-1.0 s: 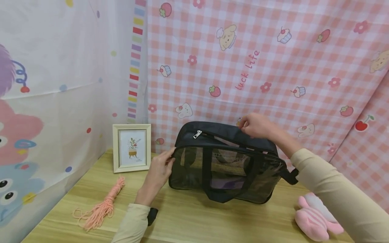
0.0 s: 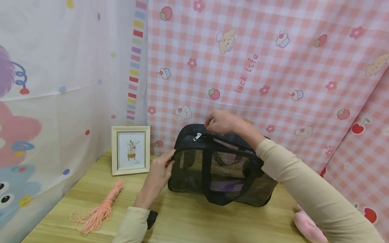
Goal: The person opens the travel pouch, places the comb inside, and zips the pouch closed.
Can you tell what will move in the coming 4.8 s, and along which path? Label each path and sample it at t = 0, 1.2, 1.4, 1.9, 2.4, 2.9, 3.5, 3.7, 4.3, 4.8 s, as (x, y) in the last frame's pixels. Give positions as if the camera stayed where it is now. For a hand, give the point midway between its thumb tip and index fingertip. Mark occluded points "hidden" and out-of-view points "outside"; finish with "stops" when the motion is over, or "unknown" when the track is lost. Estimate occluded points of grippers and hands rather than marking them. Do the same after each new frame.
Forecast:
right hand: (204, 128) (200, 132) (201, 131) (205, 131) (212, 132) (218, 133) (227, 136) (229, 137) (232, 136) (233, 137)

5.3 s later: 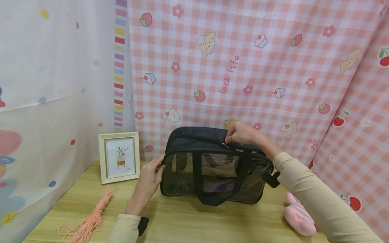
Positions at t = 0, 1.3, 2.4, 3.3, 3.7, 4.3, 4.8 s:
right hand: (224, 139) (229, 142) (229, 145) (232, 139) (237, 135) (247, 139) (254, 141)

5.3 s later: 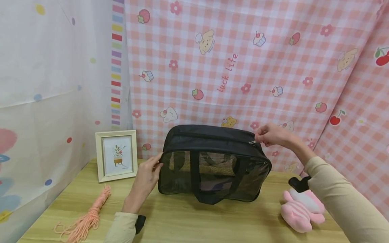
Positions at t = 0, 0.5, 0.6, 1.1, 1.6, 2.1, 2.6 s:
right hand: (253, 140) (262, 145) (262, 145) (265, 149) (268, 154) (268, 157) unknown

